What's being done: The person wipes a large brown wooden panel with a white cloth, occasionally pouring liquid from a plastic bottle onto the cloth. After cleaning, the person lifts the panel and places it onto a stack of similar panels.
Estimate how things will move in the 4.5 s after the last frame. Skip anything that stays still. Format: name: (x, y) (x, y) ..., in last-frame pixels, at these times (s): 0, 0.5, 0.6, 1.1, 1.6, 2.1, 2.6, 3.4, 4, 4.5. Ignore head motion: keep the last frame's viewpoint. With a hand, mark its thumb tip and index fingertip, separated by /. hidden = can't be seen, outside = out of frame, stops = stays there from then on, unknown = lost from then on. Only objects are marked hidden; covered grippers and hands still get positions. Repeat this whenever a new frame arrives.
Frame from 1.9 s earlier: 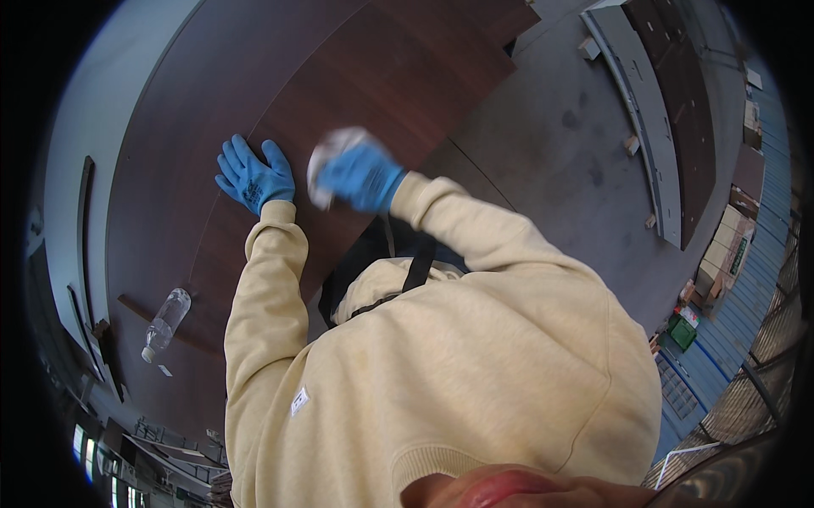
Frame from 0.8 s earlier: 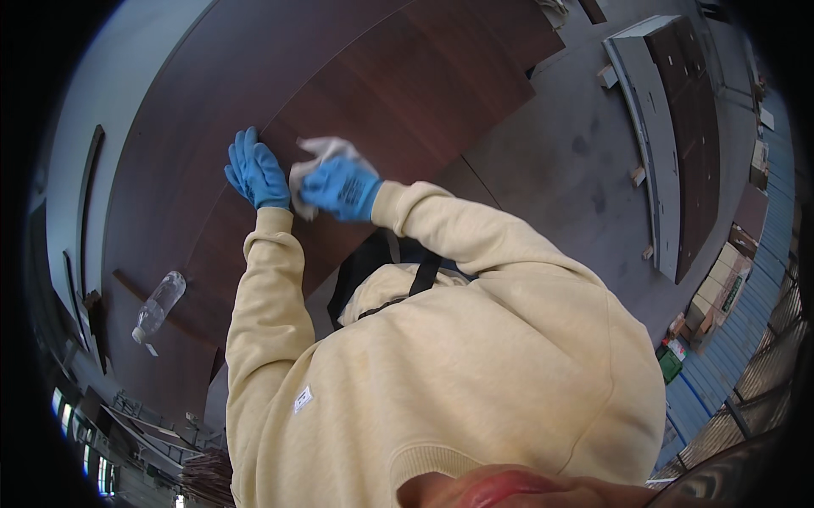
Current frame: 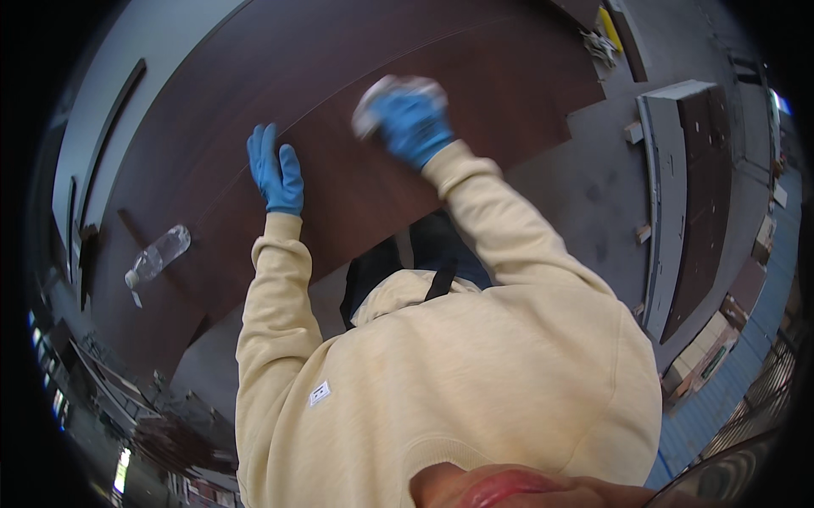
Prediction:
white cloth: (388, 99) (310, 113) (264, 175) (364, 94) (287, 325) (312, 154) (304, 173) (316, 139) (318, 323) (319, 191)
large brown wooden panel: (407, 133) (407, 133) (407, 133) (352, 170) stops
left hand: (287, 150)/(270, 129) (273, 255)/(237, 264) (274, 253)/(237, 261) (278, 288)/(275, 285) (252, 296)/(279, 280) (277, 288)/(281, 278) stops
right hand: (398, 112)/(390, 110) (313, 123)/(301, 122) (265, 185)/(254, 187) (348, 101)/(345, 96) (297, 313)/(284, 315) (315, 161)/(305, 160) (310, 183)/(304, 182) (311, 142)/(308, 139) (321, 316)/(315, 313) (325, 176)/(309, 173)

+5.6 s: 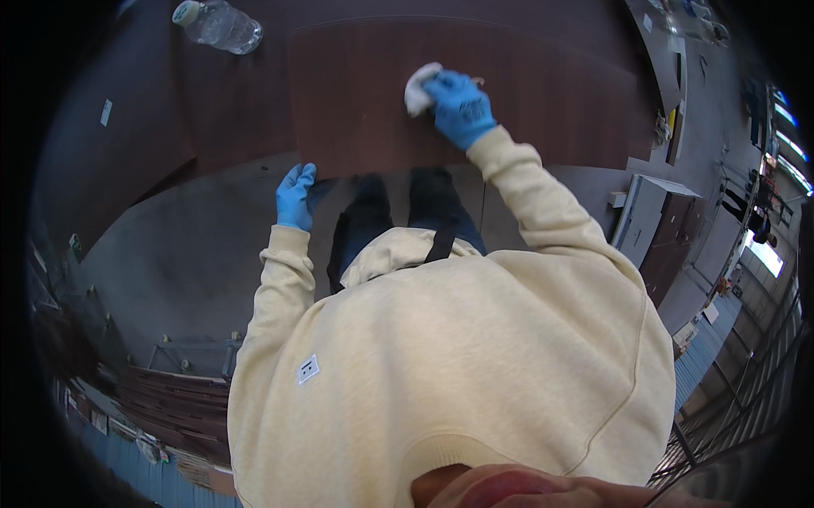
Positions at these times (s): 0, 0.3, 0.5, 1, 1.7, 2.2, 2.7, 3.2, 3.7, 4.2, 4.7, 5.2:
white cloth: (430, 88) (354, 135) (373, 101) (433, 61) (433, 61) (422, 52) (335, 220) (481, 143) (363, 166) (378, 162) (549, 160) (590, 121)
left hand: (309, 166)/(313, 159) (310, 165)/(314, 158) (309, 164)/(310, 157) (313, 160)/(313, 153) (318, 160)/(318, 153) (317, 160)/(318, 152) (274, 152)/(318, 148) (305, 154)/(313, 147) (301, 153)/(309, 147) stops
right hand: (434, 97)/(425, 84) (366, 138)/(352, 125) (381, 116)/(367, 102) (385, 121)/(393, 114) (374, 110)/(390, 106) (417, 68)/(412, 48) (351, 215)/(329, 212) (486, 156)/(481, 140) (381, 184)/(369, 168) (390, 182)/(382, 161) (552, 172)/(548, 159) (589, 123)/(587, 111)

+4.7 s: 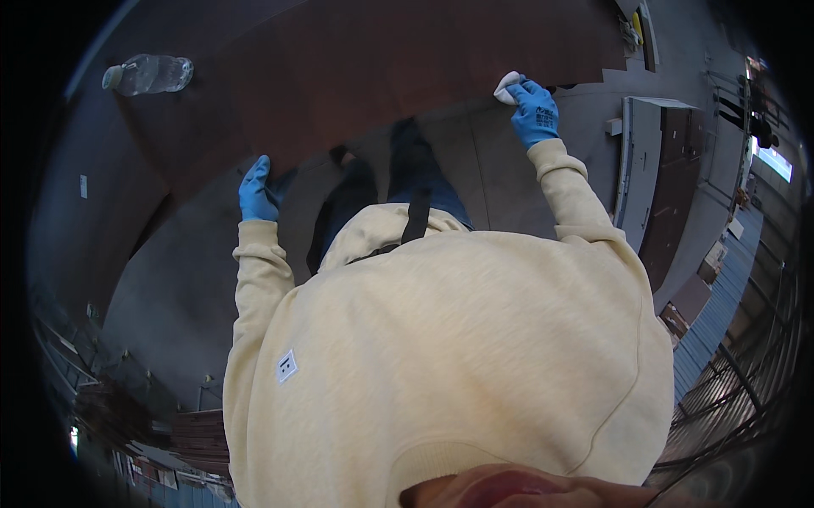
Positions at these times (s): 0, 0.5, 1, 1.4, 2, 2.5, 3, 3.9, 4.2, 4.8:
white cloth: (513, 88) (543, 37) (317, 208) (545, 31) (293, 181) (265, 111) (277, 122) (251, 68) (286, 133) (280, 122)
large brown wooden panel: (394, 51) (388, 49) (399, 53) (394, 52) (391, 49) (388, 43) (384, 39) (385, 39) (388, 34) (381, 36)
left hand: (262, 160)/(269, 152) (259, 165)/(264, 156) (226, 163)/(266, 154) (238, 178)/(275, 160) (235, 206)/(269, 177) (273, 177)/(277, 161) stops
right hand: (519, 98)/(510, 86) (541, 38)/(534, 27) (338, 192)/(308, 200) (543, 32)/(542, 21) (305, 186)/(283, 189) (276, 130)/(249, 133) (286, 145)/(258, 146) (255, 97)/(236, 91) (289, 161)/(267, 158) (289, 142)/(263, 142)

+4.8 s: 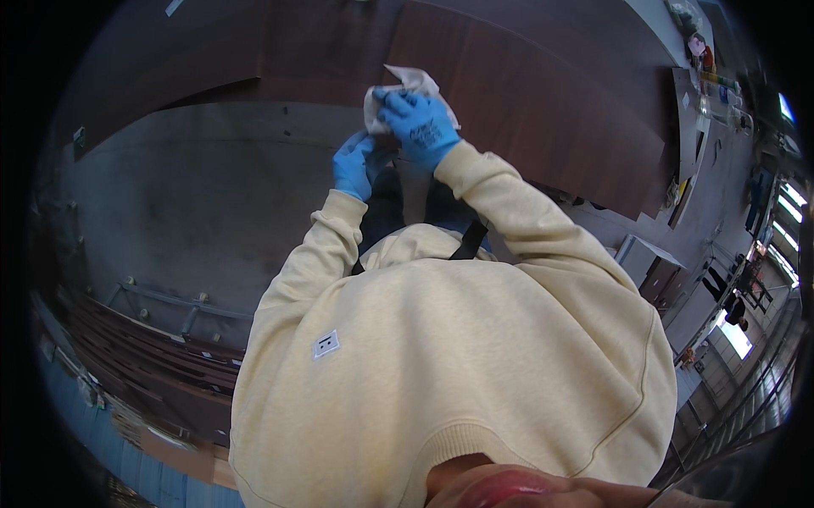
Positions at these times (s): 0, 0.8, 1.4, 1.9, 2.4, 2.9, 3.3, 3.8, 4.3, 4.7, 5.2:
white cloth: (404, 99) (460, 139) (401, 128) (406, 129) (450, 135) (422, 118) (419, 120) (406, 55) (392, 115) (409, 45) (422, 124)
left hand: (370, 137)/(377, 125) (327, 119)/(378, 123) stops
right hand: (400, 122)/(381, 103) (447, 165)/(432, 150) (391, 160)/(371, 145) (398, 164)/(381, 153) (442, 162)/(425, 146) (407, 147)/(390, 128) (411, 154)/(400, 138) (399, 79)/(389, 70) (392, 143)/(380, 124) (416, 52)/(407, 49) (407, 151)/(400, 144)

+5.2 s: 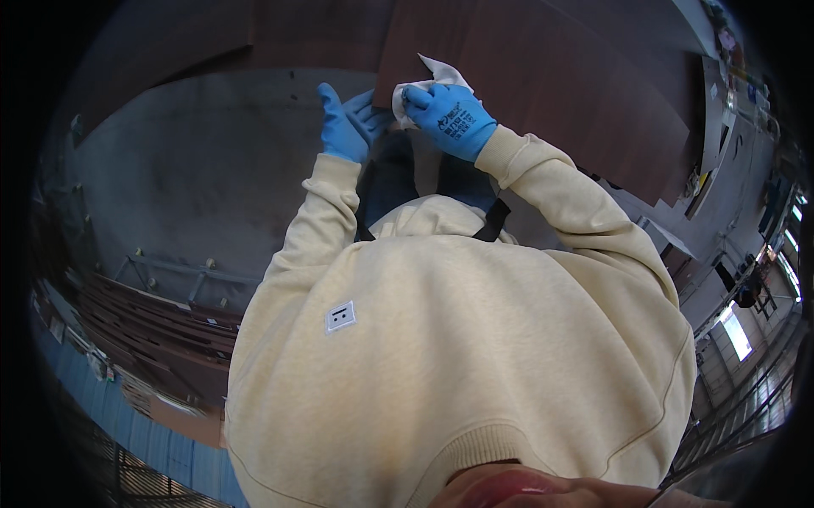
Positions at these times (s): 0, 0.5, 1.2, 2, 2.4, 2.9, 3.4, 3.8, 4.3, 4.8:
white cloth: (429, 89) (423, 90) (418, 48) (550, 21) outside (656, 127) (483, 57) (644, 198) (411, 127) (404, 32)
left hand: (319, 85)/(380, 90) (320, 86)/(381, 89) (358, 93)/(371, 91) (357, 95)/(368, 95) (353, 96)/(364, 95) (351, 94)/(361, 94) (347, 92)/(357, 93) (350, 91)/(359, 91) (359, 90)/(371, 91) (363, 93)/(374, 94)
right hand: (412, 117)/(405, 110) (407, 123)/(400, 118) (403, 75)/(387, 60) (527, 21)/(532, 4) outside (645, 101)/(658, 102) (460, 87)/(469, 55) (639, 190)/(636, 185) (434, 143)/(422, 131) (413, 42)/(397, 29)

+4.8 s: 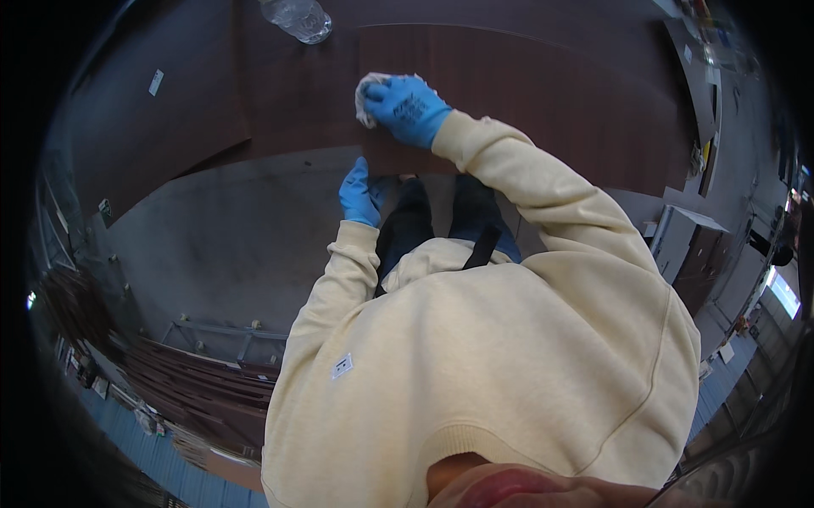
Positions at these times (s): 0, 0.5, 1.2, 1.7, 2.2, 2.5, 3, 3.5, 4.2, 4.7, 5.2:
white cloth: (379, 97) (375, 76) (377, 125) (366, 84) (372, 33) (375, 130) (439, 211) (576, 5) stops
large brown wooden panel: (521, 104) (522, 96) (525, 93) (523, 93) (522, 88) (522, 97) (541, 108) (514, 111) (567, 121) (621, 176) (652, 184)
left hand: (359, 160)/(370, 157) (369, 158)/(374, 155) (370, 157)/(378, 152) (372, 157)/(378, 153) (372, 154)/(377, 151) (347, 159)/(378, 148) (339, 152)/(383, 144) (347, 153)/(357, 146) (335, 145)/(340, 138) (322, 138)/(334, 128) (561, 164)/(555, 92)
right hand: (389, 106)/(371, 97) (382, 91)/(370, 84) (380, 134)/(372, 124) (361, 99)/(362, 94) (366, 42)/(367, 37) (374, 154)/(368, 141) (426, 195)/(422, 191) (612, 38)/(622, 19) (648, 180)/(643, 172) (688, 227)/(677, 221) (702, 218)/(686, 211)

